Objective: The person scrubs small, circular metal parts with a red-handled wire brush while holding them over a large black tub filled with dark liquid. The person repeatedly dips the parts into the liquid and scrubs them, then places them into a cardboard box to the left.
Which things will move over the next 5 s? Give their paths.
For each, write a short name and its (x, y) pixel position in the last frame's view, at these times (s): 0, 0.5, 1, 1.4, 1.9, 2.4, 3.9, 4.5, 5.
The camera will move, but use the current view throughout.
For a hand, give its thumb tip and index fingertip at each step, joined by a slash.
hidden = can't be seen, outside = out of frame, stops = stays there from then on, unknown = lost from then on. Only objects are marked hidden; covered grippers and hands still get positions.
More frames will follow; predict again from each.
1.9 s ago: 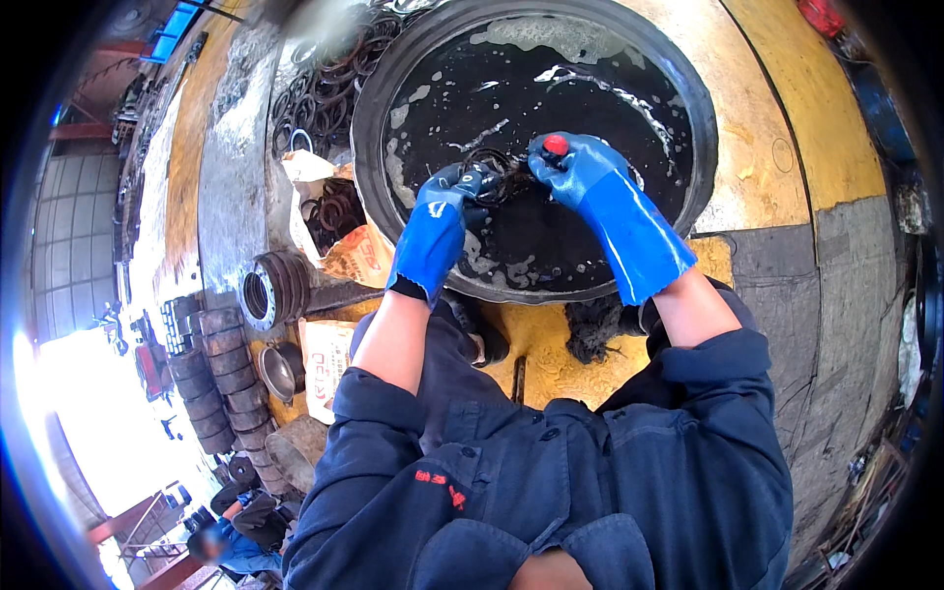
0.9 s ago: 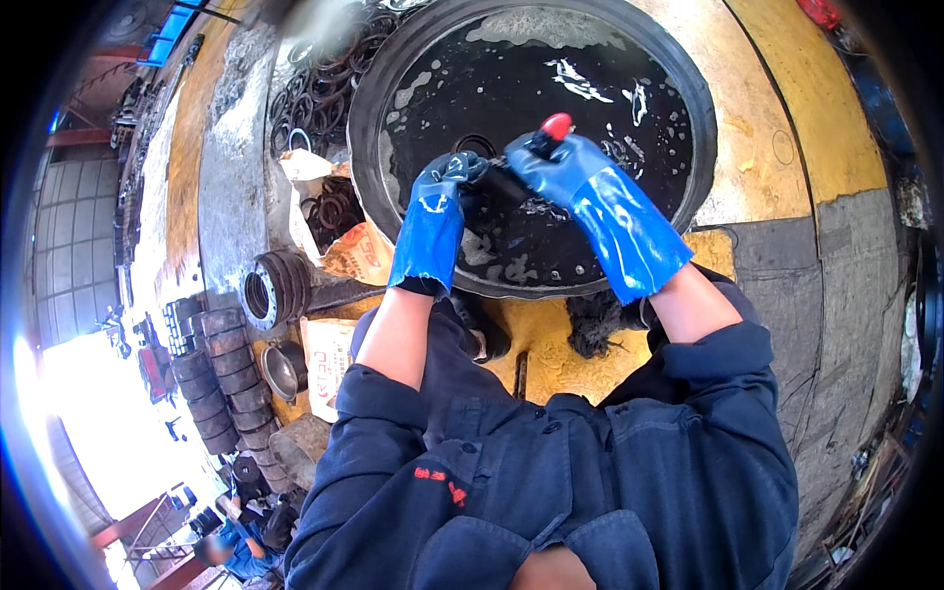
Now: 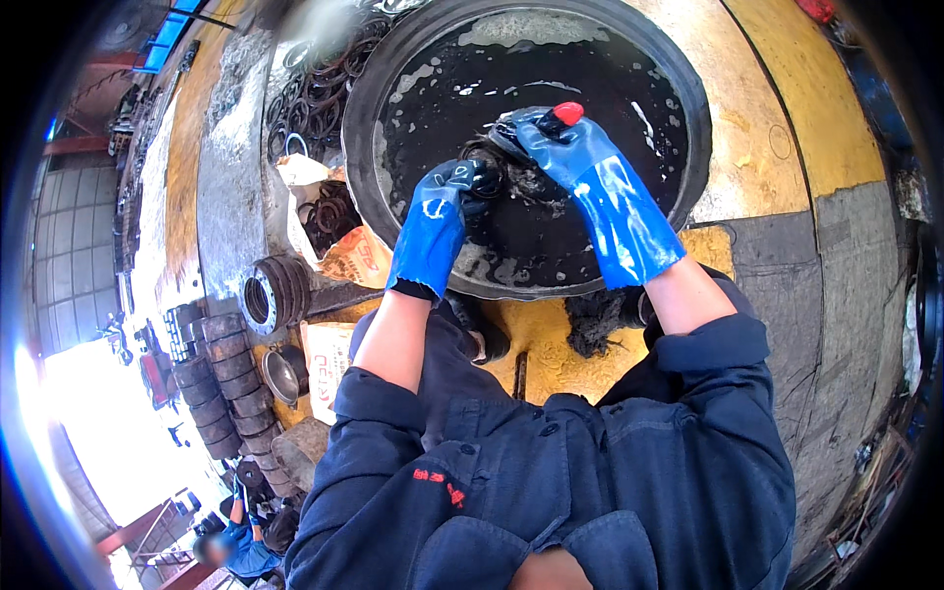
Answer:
red-handled brush: (531, 134) (549, 154) (530, 153) (528, 143) (539, 155) (513, 166) (560, 128) (580, 101) (590, 94)
dark metal ring: (484, 167) (479, 157) (473, 157) (475, 165) (488, 166) (483, 163) (303, 182) hidden hidden
left hand: (465, 168)/(479, 165) (471, 157)/(480, 157) (475, 161)/(481, 158) (474, 165)/(479, 165) (485, 166)/(479, 157) (476, 164)/(478, 162) (305, 194)/(298, 193) (565, 213)/(543, 176) (583, 240)/(578, 219)
right hand: (518, 130)/(522, 125) (534, 154)/(545, 163) (509, 165)/(520, 154) (513, 151)/(515, 138) (526, 149)/(536, 159) (508, 168)/(519, 168) (538, 125)/(542, 124) (564, 87)/(569, 97) (566, 84)/(575, 97)

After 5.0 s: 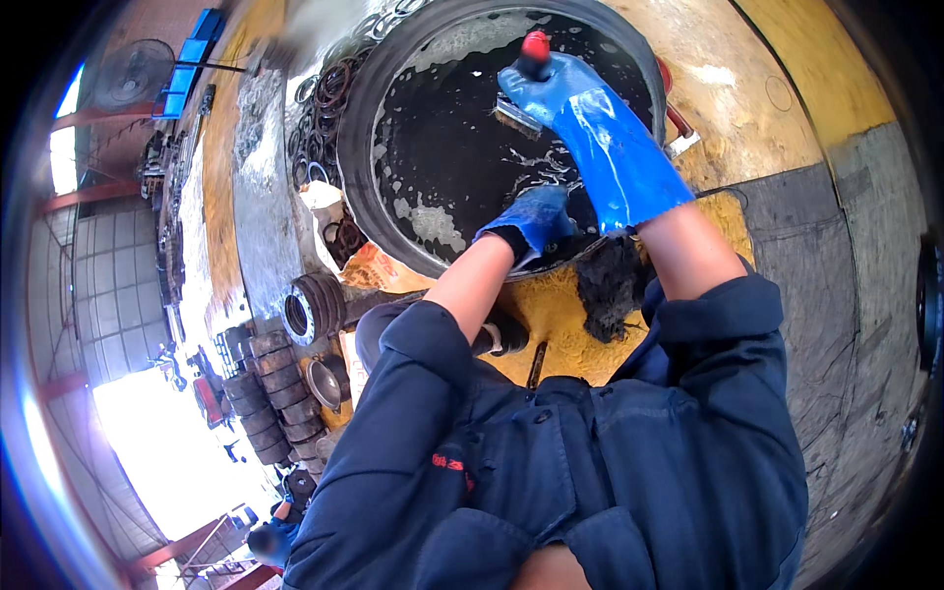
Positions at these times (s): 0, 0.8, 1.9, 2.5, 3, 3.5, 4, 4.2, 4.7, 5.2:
red-handled brush: (527, 81) (520, 100) (521, 123) (489, 144) (469, 163) (524, 138) (507, 167) (516, 160) (492, 142) (506, 140)
dark metal ring: hidden hidden (459, 171) (458, 181) (458, 183) (446, 157) (480, 188) (482, 188) (462, 168) (453, 164)
left hand: (573, 223)/(568, 203) (572, 232)/(573, 227) (451, 181)/(445, 166) (454, 183)/(464, 179) (453, 182)/(464, 176) (438, 165)/(441, 154) (479, 180)/(477, 156) (475, 183)/(480, 173) (449, 172)/(461, 166) (445, 162)/(456, 162)
right hand: (497, 78)/(518, 87) (497, 98)/(515, 102) (500, 122)/(508, 127) (473, 154)/(474, 145) (465, 165)/(462, 149) (496, 146)/(517, 156) (507, 179)/(513, 166) (510, 166)/(521, 152) (477, 148)/(480, 134) (486, 143)/(503, 146)

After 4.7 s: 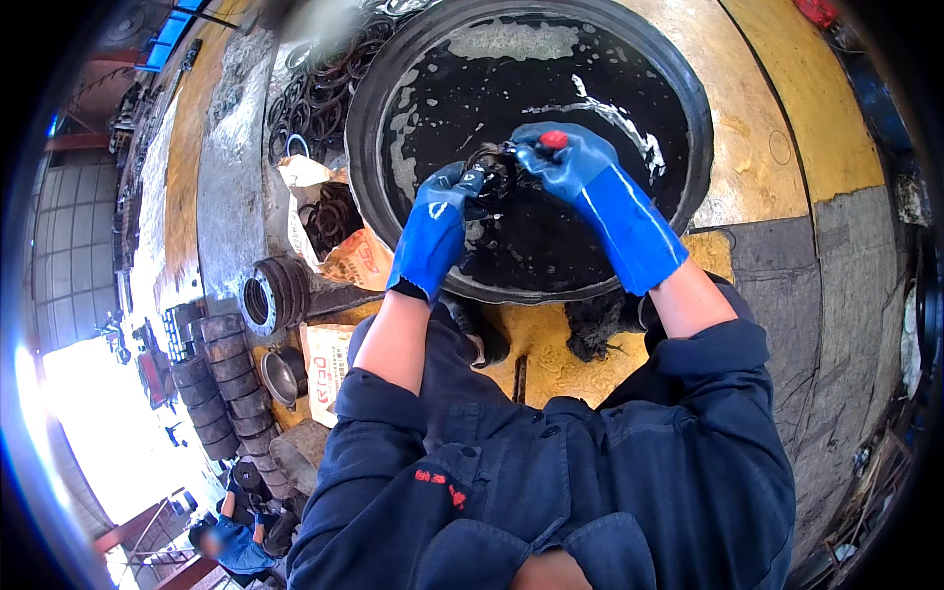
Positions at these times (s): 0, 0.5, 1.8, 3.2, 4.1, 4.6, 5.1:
red-handled brush: (531, 152) (538, 152) (507, 185) (550, 154) (548, 142) (527, 141) (549, 152)
dark metal ring: (491, 173) (480, 166) (478, 174) (488, 152) (465, 164) (478, 170) (479, 147)
left hand: (479, 175)/(489, 171) (474, 163)/(481, 164) (475, 172)/(485, 172) (464, 154)/(478, 150) (455, 171)/(467, 163) (476, 178)/(482, 169) (468, 154)/(479, 147)
right hand: (515, 155)/(518, 140) (521, 151)/(531, 156) (504, 183)/(506, 165) (520, 154)/(533, 164) (526, 140)/(525, 138) (516, 139)/(511, 132) (531, 146)/(541, 157)

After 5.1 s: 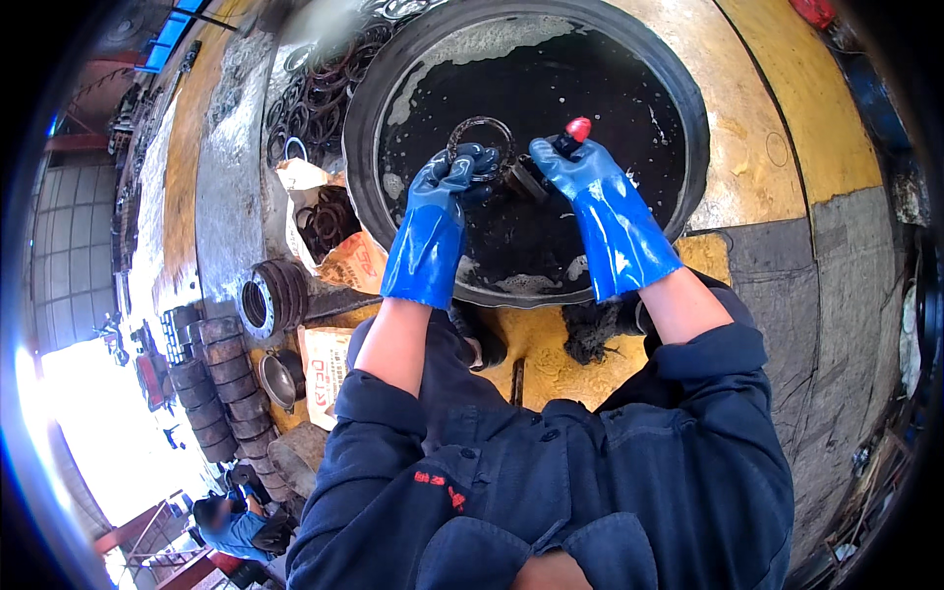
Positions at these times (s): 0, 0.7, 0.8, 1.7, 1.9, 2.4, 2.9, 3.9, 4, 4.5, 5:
red-handled brush: (550, 155) (550, 170) (554, 152) (527, 156) (569, 115) (571, 115) (579, 99) (554, 103) (560, 110) (542, 121) (545, 135)
dark metal ring: (481, 149) (509, 186) (482, 177) (477, 160) (465, 153) (347, 161) hidden hidden hidden hidden hidden
left hand: (470, 156)/(481, 149) (497, 187)/(494, 178) (478, 175)/(477, 178) (469, 160)/(467, 157) (454, 154)/(460, 151) (347, 168)/(342, 154) (431, 175)/(415, 159) (513, 257)/(517, 232) (496, 247)/(499, 226) (491, 252)/(495, 228) (495, 257)/(500, 232)
right hand: (533, 149)/(543, 159) (535, 175)/(544, 163) (534, 162)/(547, 156) (518, 152)/(529, 139) (544, 117)/(552, 107) (546, 114)/(550, 100) (564, 98)/(565, 90) (546, 110)/(551, 105) (542, 114)/(550, 112) (530, 124)/(542, 126) (541, 145)/(552, 147)

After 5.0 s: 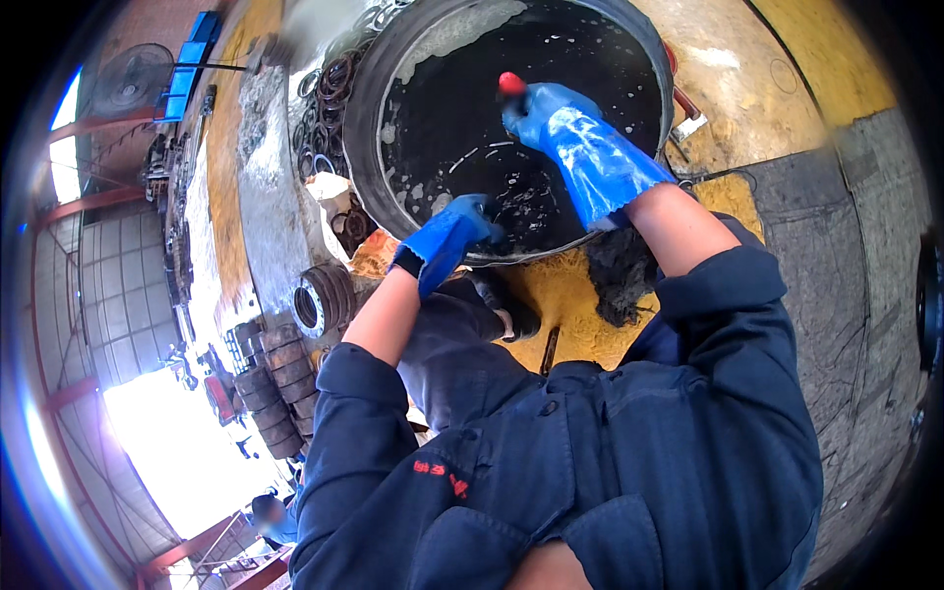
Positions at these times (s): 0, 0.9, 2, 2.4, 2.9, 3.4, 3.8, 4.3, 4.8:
red-handled brush: (513, 103) (549, 112) (535, 110) (518, 139) (543, 129) (513, 123) (516, 127) (518, 139) (531, 143)
dark metal ring: hidden (485, 167) (476, 155) (486, 147) (473, 158) (475, 157) (470, 151) (478, 129) (496, 164)
left hand: (502, 226)/(506, 203) (477, 166)/(477, 157) (445, 155)/(462, 149) (455, 147)/(472, 151) (455, 157)/(467, 153) (466, 157)/(478, 152) (466, 151)/(476, 146) (455, 137)/(464, 126) (487, 164)/(491, 153)
right hand: (508, 113)/(525, 113) (528, 117)/(542, 118) (514, 115)/(525, 113) (502, 155)/(511, 143) (520, 132)/(525, 120) (497, 131)/(493, 117) (503, 127)/(507, 126) (493, 139)/(516, 141) (525, 143)/(527, 132)

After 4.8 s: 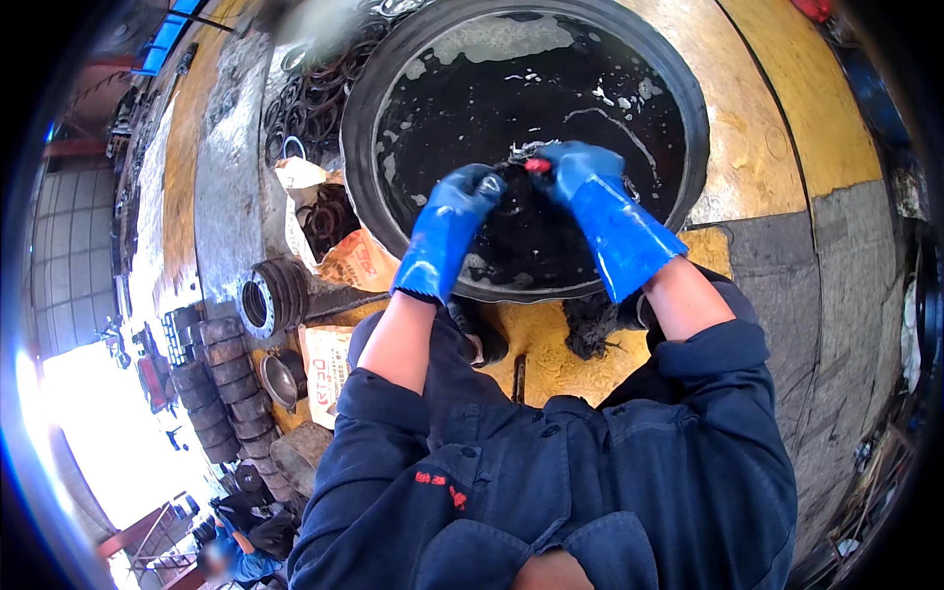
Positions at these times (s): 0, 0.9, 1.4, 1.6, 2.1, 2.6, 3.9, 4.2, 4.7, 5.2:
red-handled brush: (544, 173) (527, 133) (552, 154) (524, 162) (515, 164) (538, 150) (545, 158) (533, 181) (531, 145) (535, 132)
dark metal ring: (504, 189) (478, 167) (463, 158) (475, 156) (475, 163) (486, 163) (501, 157) (497, 186) (458, 152) (473, 168)
left hand: (496, 187)/(499, 175) (464, 162)/(471, 161) (456, 160)/(459, 155) (466, 161)/(467, 155) (475, 163)/(476, 156) (487, 164)/(485, 159) (473, 160)/(485, 155) (482, 163)/(499, 173) (451, 165)/(460, 160) (485, 170)/(486, 163)
right hand: (539, 172)/(541, 160) (518, 131)/(520, 124) (540, 149)/(550, 160) (512, 159)/(522, 165) (512, 167)/(517, 154) (520, 152)/(524, 154) (520, 162)/(529, 166) (528, 177)/(530, 168) (517, 146)/(515, 138) (529, 121)/(524, 119)

